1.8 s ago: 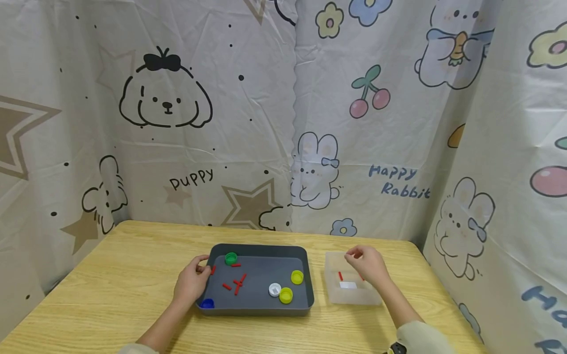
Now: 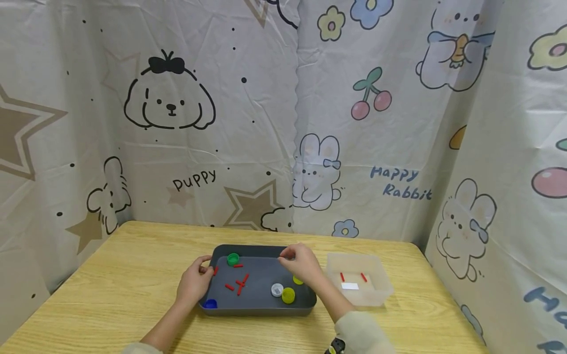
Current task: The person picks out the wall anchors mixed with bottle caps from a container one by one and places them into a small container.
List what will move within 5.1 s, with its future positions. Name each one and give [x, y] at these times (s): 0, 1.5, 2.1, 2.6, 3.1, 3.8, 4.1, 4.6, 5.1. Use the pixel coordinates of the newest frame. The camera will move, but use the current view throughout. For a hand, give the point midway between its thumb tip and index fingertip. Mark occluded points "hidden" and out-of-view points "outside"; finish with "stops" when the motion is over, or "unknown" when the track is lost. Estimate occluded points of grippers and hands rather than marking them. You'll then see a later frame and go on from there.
red wall anchor: [245, 278] [245, 278] [246, 277] [246, 277] [245, 277] [248, 273] [252, 269] [262, 262] [278, 256]
right hand: [279, 257] [250, 274] [248, 275] [246, 276] [246, 276] [248, 273] [252, 269] [261, 262] [277, 256]

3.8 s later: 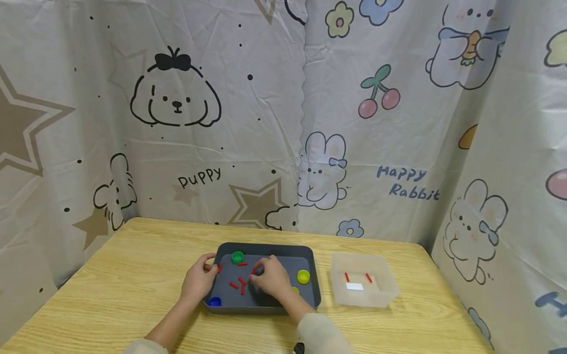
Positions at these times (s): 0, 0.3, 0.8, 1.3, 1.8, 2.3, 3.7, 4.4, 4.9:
red wall anchor: [252, 271] [257, 268] [267, 261] [283, 255] [300, 253] [316, 254] [354, 258] [358, 265] [357, 264]
right hand: [253, 272] [256, 267] [266, 261] [282, 255] [298, 251] [314, 252] [351, 257] [355, 263] [355, 264]

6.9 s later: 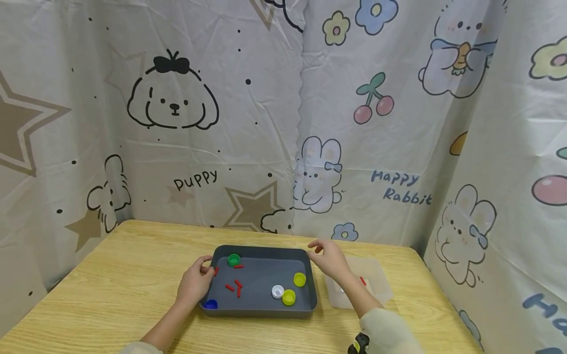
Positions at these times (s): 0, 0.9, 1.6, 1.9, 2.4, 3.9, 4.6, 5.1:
red wall anchor: [238, 266] [238, 266] [238, 266] [238, 266] [238, 268] [251, 267] [262, 267] [276, 269]
right hand: [307, 248] [259, 255] [243, 262] [242, 265] [239, 268] [255, 266] [266, 267] [279, 268]

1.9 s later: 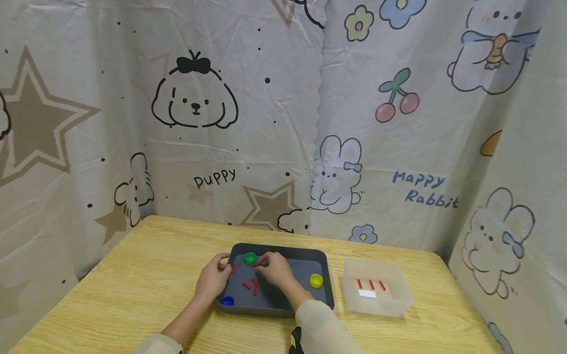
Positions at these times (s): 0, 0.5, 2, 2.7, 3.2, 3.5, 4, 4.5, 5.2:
red wall anchor: [254, 265] [254, 266] [268, 266] [279, 267] [292, 269] [299, 270] [312, 269] [332, 268] [365, 273]
right hand: [258, 263] [255, 266] [271, 265] [283, 266] [295, 269] [302, 270] [316, 270] [334, 269] [366, 274]

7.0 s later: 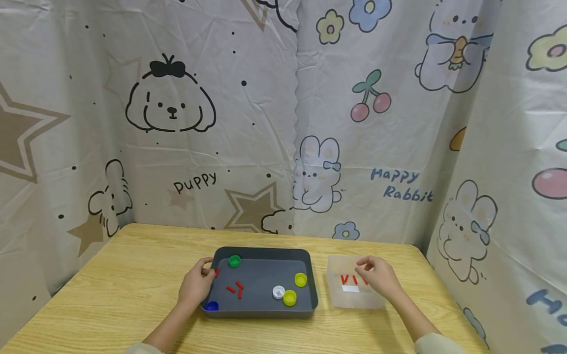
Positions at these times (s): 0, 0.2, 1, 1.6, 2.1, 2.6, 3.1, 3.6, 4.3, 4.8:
right hand: [354, 265] [350, 264] [320, 260] [303, 263] [290, 265] [278, 269] [261, 277] [249, 285] [241, 291] [240, 291]

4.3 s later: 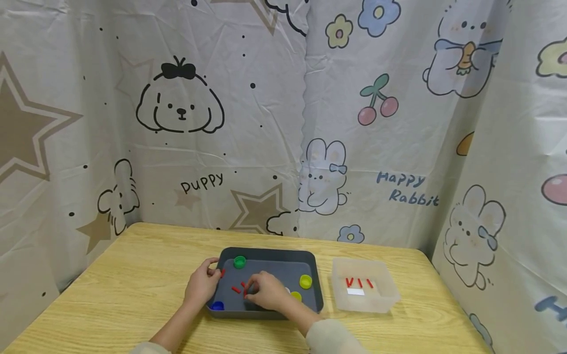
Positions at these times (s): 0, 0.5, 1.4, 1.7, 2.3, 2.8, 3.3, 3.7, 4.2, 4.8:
red wall anchor: [245, 293] [245, 293] [245, 293] [247, 291] [254, 283] [268, 276] [281, 271] [293, 270] [308, 268] [326, 268]
right hand: [247, 292] [246, 291] [246, 291] [248, 291] [255, 282] [268, 276] [281, 271] [292, 269] [307, 268] [325, 267]

